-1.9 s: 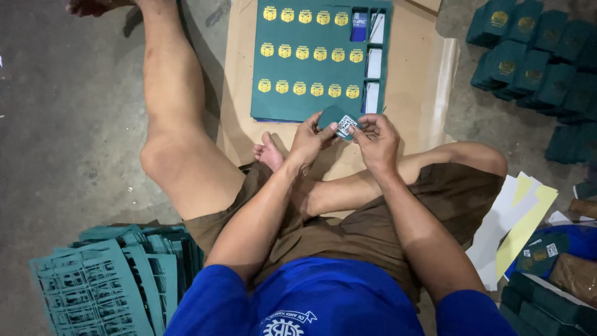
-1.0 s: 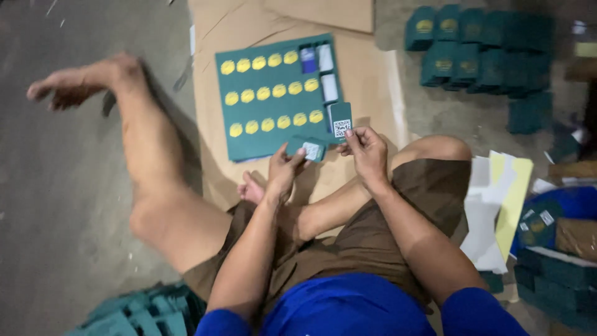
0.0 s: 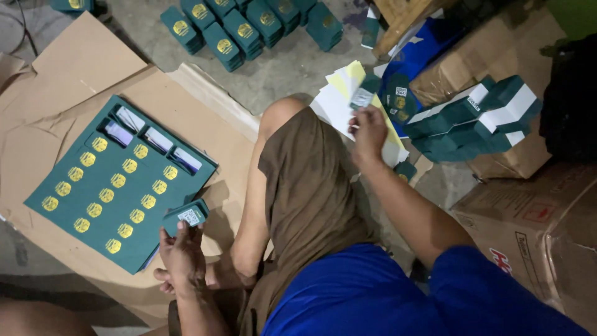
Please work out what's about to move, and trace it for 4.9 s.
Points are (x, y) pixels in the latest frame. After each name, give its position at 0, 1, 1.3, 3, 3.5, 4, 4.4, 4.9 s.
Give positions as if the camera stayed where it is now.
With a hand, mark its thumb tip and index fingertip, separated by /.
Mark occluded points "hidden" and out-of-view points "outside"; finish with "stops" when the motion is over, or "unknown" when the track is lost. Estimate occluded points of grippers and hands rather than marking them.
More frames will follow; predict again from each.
stack of green QR-code tags: (186, 217) (192, 225) (196, 219) (196, 219) (187, 230) (194, 229) (196, 243) (202, 248)
single green QR-code tag: (365, 92) hidden hidden hidden hidden (413, 119) stops
single green QR-code tag: hidden hidden hidden hidden hidden (65, 48) (190, 213) (203, 229)
left hand: (180, 223)/(170, 210) (189, 229)/(174, 218) (193, 225)/(179, 216) (190, 221)/(180, 212) (179, 232)/(168, 225) (187, 231)/(177, 217) (189, 249)/(185, 232) (199, 253)/(195, 236)
right hand: (361, 110)/(360, 110) (101, 25)/(95, 22) (72, 18)/outside (47, 49)/(40, 28) unknown

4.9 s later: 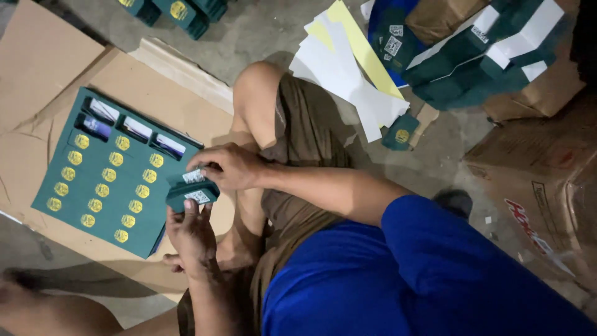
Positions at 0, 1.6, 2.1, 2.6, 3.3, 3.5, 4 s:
stack of green QR-code tags: (192, 196) (179, 174) (176, 172) (164, 189) (185, 195) stops
stack of green gold-logo tags: hidden hidden outside (411, 147) (435, 135) stops
single green QR-code tag: (188, 177) (174, 161) (170, 159) (157, 173) (179, 180) stops
left hand: (188, 200)/(183, 186) (172, 180)/(172, 176) (168, 177)/(170, 173) (160, 198)/(156, 188) (176, 203)/(175, 194) stops

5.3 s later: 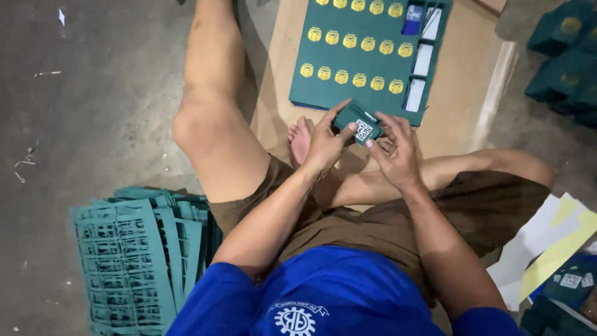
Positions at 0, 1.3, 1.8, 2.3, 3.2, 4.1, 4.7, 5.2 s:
stack of green QR-code tags: (358, 124) (369, 136) (364, 136) (360, 143) (364, 144) (362, 155) (387, 150) (389, 150)
left hand: (357, 124)/(350, 98) (350, 118)/(360, 135) (350, 115)/(359, 136) (350, 118)/(357, 138) (358, 122)/(369, 135) (366, 128)/(362, 127) (399, 177)/(415, 126) (395, 173)/(415, 150)
right hand: (367, 145)/(379, 113) (392, 128)/(380, 131) (394, 130)/(381, 132) (394, 137)/(382, 143) (394, 147)/(381, 143) (375, 154)/(368, 147) (391, 155)/(387, 147) (391, 171)/(395, 154)

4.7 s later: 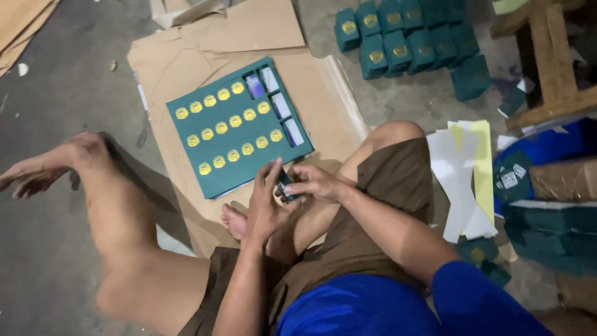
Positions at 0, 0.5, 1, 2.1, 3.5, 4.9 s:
stack of green QR-code tags: (285, 185) (284, 184) (381, 113) (439, 85) (428, 86) (428, 86)
left hand: (301, 201)/(279, 160) (298, 199)/(292, 176) (306, 203)/(263, 163) (305, 209)/(280, 167) (220, 118)/(217, 113) (227, 123)/(219, 100)
right hand: (288, 187)/(284, 183) (296, 199)/(292, 184) (378, 137)/(389, 125) (429, 104)/(441, 90) (250, 113)/(257, 96) (252, 88)/(248, 98)

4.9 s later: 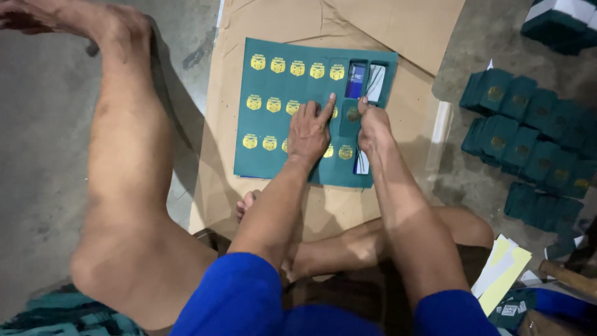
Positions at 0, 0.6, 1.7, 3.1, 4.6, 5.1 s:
stack of green tags with gold logo and QR code: (351, 116) (344, 124) (348, 126) (379, 126) (360, 146) (346, 207)
left hand: (323, 122)/(334, 96) (341, 117)/(334, 107) (355, 128)/(340, 121) (381, 137)/(376, 121) (359, 141)/(357, 133) (337, 250)/(338, 208)
right hand: (364, 97)/(352, 102) (358, 108)/(350, 114) (358, 115)/(354, 121) (381, 112)/(379, 114) (368, 166)/(376, 153) (338, 213)/(343, 200)

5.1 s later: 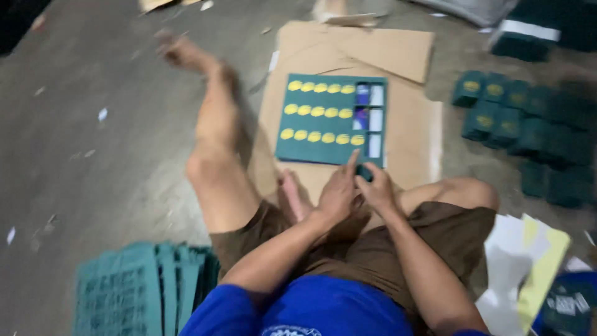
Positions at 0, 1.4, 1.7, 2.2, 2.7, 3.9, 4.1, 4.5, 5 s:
stack of green tags with gold logo and QR code: (364, 173) (354, 166) (351, 171) (338, 159) (368, 161) (395, 113) (396, 115) stops
left hand: (358, 195)/(354, 152) (338, 149)/(346, 170) (334, 156)/(339, 176) (326, 140)/(336, 144) (376, 145)/(377, 148) (380, 95)/(386, 102) (382, 95)/(387, 106) (383, 94)/(385, 104) (387, 95)/(391, 107)
right hand: (358, 177)/(360, 167) (371, 161)/(363, 163) (365, 165)/(357, 167) (350, 168)/(352, 151) (377, 166)/(366, 163) (411, 108)/(403, 111) (413, 108)/(403, 106) (421, 103)/(407, 106) (423, 105)/(411, 108)

